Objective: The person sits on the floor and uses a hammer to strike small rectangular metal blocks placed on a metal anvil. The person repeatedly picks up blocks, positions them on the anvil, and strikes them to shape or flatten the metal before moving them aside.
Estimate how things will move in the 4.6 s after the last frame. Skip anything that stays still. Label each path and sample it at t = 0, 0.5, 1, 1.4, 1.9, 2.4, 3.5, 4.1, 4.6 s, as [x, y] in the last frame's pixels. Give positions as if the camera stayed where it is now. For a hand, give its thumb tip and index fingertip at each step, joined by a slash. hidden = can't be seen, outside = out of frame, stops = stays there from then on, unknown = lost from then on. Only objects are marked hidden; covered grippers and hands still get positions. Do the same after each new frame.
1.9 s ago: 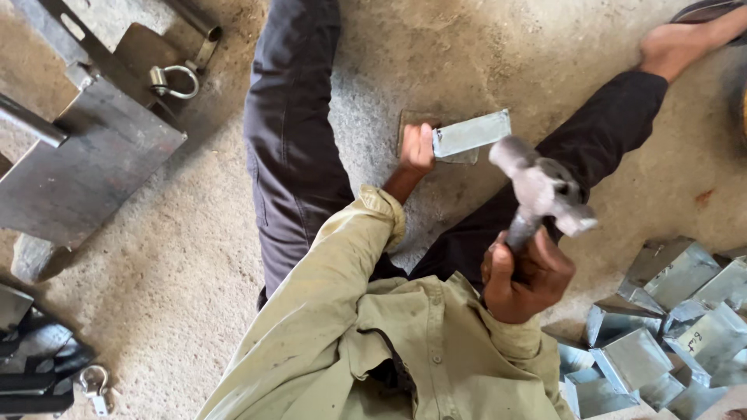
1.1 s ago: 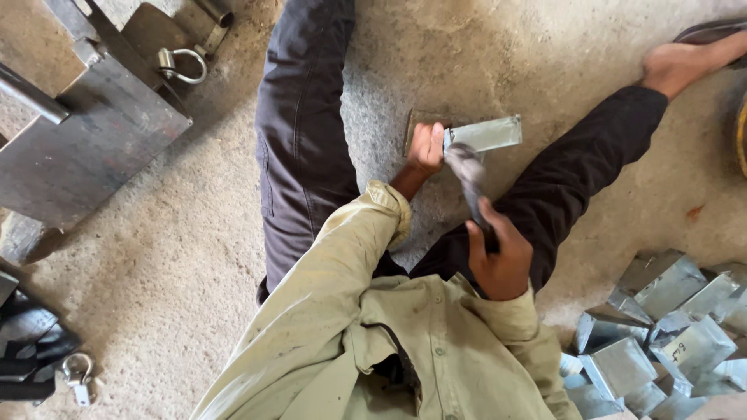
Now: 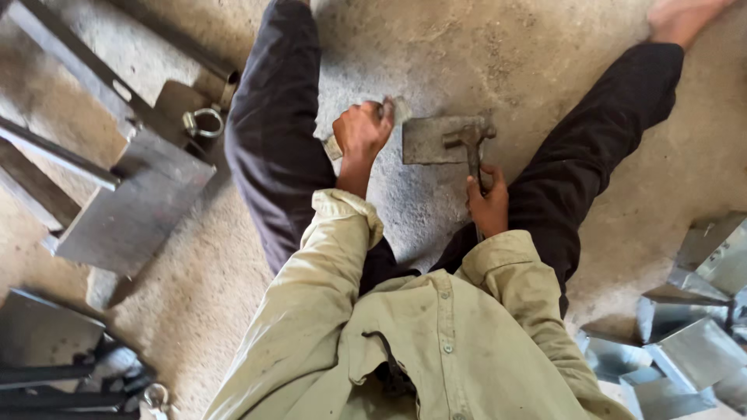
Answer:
ball-peen hammer: [474, 161] [484, 157] [478, 151] [450, 153] [443, 159] [440, 161] [473, 159] [466, 162] [462, 160]
shallow sheet-metal box: [379, 119] [385, 140] [404, 113] [409, 114] [413, 113] [411, 115] [396, 101] [390, 113] [375, 121]
left hand: [391, 94]/[381, 109] [412, 137]/[404, 133] [390, 104]/[390, 94] [395, 101]/[395, 89] [408, 102]/[398, 87] [407, 100]/[397, 85] [413, 111]/[380, 87] [401, 108]/[377, 98] [376, 106]/[360, 104]
right hand: [471, 177]/[480, 165] [476, 173]/[484, 166] [468, 168]/[474, 160] [450, 172]/[457, 155] [448, 173]/[453, 157] [450, 175]/[451, 156] [462, 184]/[468, 174] [452, 180]/[456, 176] [443, 180]/[456, 171]

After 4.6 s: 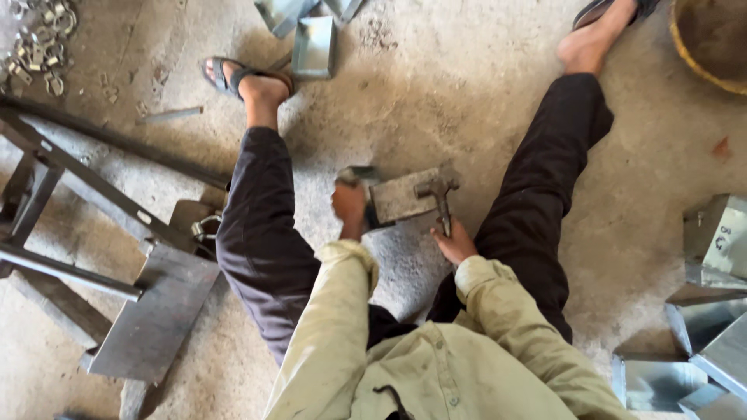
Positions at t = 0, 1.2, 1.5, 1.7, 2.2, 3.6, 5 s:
ball-peen hammer: [442, 208] [454, 194] [500, 185] [440, 181] [446, 175] [464, 188] [448, 220]
shallow sheet-metal box: [362, 192] [393, 187] [392, 190] [390, 189] [391, 192] [394, 178] [384, 195]
left hand: [360, 180]/[347, 181] [400, 189]/[396, 167] [395, 177]/[402, 168] [396, 177]/[402, 169] [397, 177]/[403, 166] [423, 201]/[415, 192] [415, 195]/[411, 192]
right hand: [431, 228]/[440, 218] [452, 208]/[450, 211] [480, 207]/[478, 195] [437, 196]/[443, 185] [445, 192]/[451, 188] [461, 209]/[472, 187] [439, 237]/[451, 207]

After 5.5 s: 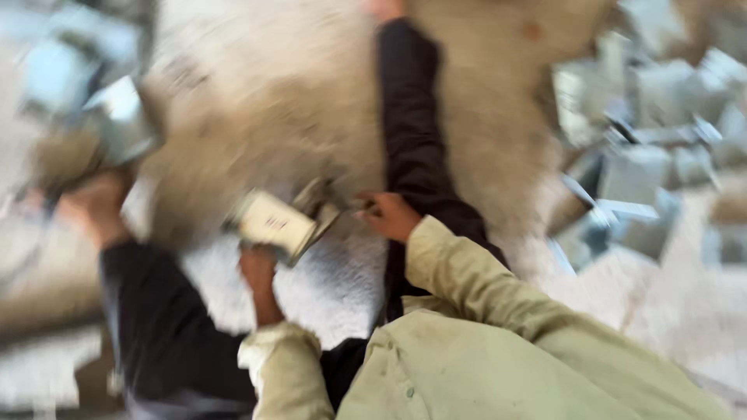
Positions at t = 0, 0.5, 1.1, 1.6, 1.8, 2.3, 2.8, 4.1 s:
ball-peen hammer: [344, 204] [358, 194] [358, 194] [358, 194] [358, 194] [339, 180] [343, 171] [336, 154]
shallow sheet-metal box: [275, 225] [129, 107] stops
shallow sheet-metal box: [631, 178] [631, 178] [630, 151] [494, 82] [355, 128] [306, 219] [302, 209] [284, 200]
left hand: [270, 230]/[243, 228] [227, 191]/[187, 158] [291, 240]/[288, 225] [288, 226]/[293, 214] [276, 225]/[292, 214] [276, 217]/[261, 207] [282, 196]/[285, 175] [292, 184]/[286, 178]
right hand: [358, 210]/[355, 192] [493, 175]/[514, 153] [620, 155]/[637, 175] [470, 103]/[482, 92] [377, 180]/[380, 165] [339, 200]/[337, 176] [354, 199]/[348, 176] [342, 187]/[341, 154]

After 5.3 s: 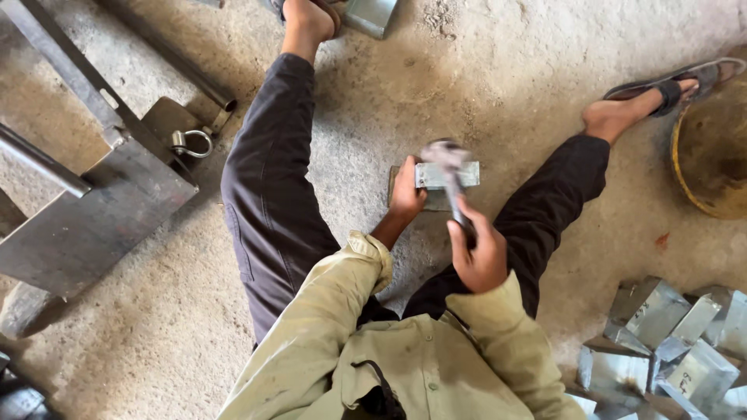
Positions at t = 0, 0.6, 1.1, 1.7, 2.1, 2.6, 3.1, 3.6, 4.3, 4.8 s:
ball-peen hammer: [452, 184] [452, 186] [478, 188] [490, 194] [456, 216] [506, 212] [501, 210] [503, 212] [462, 221] [478, 220]
shallow sheet-metal box: [447, 175] [445, 174] [419, 175] [420, 175] [405, 187] [415, 176] [420, 179] [418, 182] [421, 182] [439, 176]
left hand: [418, 187]/[420, 167] [417, 186]/[418, 166] [396, 178]/[404, 162] [391, 173]/[395, 151] [438, 184]/[425, 148] [440, 163]/[427, 164] [439, 169]/[426, 173] [437, 173]/[423, 176] [441, 173]/[427, 169] [405, 166]/[412, 167]
right hand: [451, 224]/[459, 201] [451, 217]/[459, 198] [484, 217]/[495, 200] [484, 229]/[492, 212] [452, 242]/[464, 228] [491, 247]/[510, 234] [494, 244]/[508, 229] [493, 243]/[505, 229] [459, 244]/[469, 235] [468, 245]/[480, 233]

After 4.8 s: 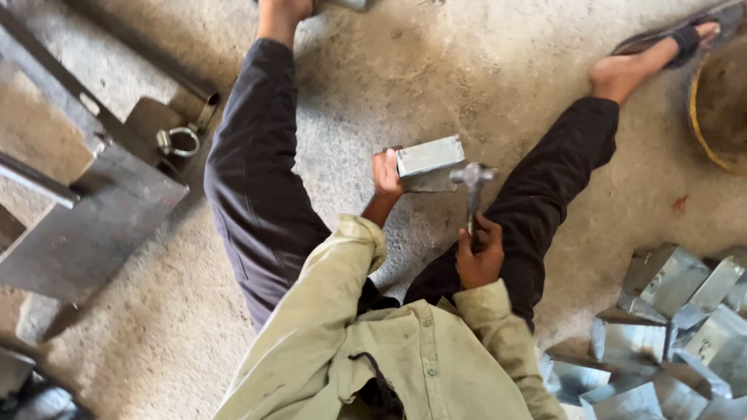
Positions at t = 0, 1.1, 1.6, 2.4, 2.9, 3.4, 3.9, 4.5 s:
ball-peen hammer: [473, 201] [438, 173] [422, 182] [474, 188] [466, 195] [463, 191] [451, 186] [509, 169]
shallow sheet-metal box: [430, 156] [426, 153] [433, 147] [366, 144] [374, 148] [404, 185] [408, 183] [401, 163]
left hand: [392, 149]/[401, 149] [393, 146]/[398, 155] [397, 148]/[400, 154] [402, 156]/[399, 144] [403, 161]/[413, 123] [393, 163]/[425, 149] [398, 160]/[419, 144] [411, 158]/[417, 144]
right hand: [462, 228]/[474, 215] [439, 211]/[449, 196] [432, 222]/[439, 206] [464, 217]/[473, 210] [458, 214]/[468, 206] [457, 215]/[468, 202] [448, 201]/[455, 187] [484, 211]/[500, 200]

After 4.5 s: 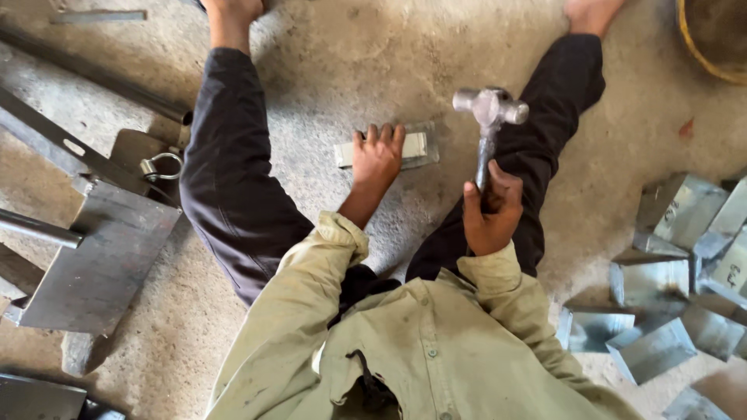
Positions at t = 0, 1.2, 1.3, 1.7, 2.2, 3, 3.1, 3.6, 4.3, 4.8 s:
ball-peen hammer: [487, 140] [451, 162] [446, 162] [425, 165] [408, 155] [394, 136] [400, 127] [399, 127] [391, 130] [392, 123]
shallow sheet-metal box: [383, 149] [363, 172] [367, 175] [374, 150] [372, 150] [377, 148] [374, 147] [376, 146] [375, 144] [378, 151]
left hand: [392, 143]/[396, 128] [376, 178]/[346, 159] [385, 174]/[345, 159] [393, 180]/[355, 138] [395, 183]/[351, 141] [401, 189]/[359, 142] [401, 186]/[355, 141] [400, 188]/[355, 144] [396, 188]/[355, 146] [393, 191]/[357, 146]
right hand: [468, 188]/[483, 173] [445, 189]/[455, 173] [443, 190]/[453, 173] [426, 191]/[435, 171] [407, 177]/[409, 176] [398, 154]/[403, 158] [406, 153]/[408, 159] [403, 151]/[405, 150] [397, 148]/[407, 149] [394, 140]/[405, 147]

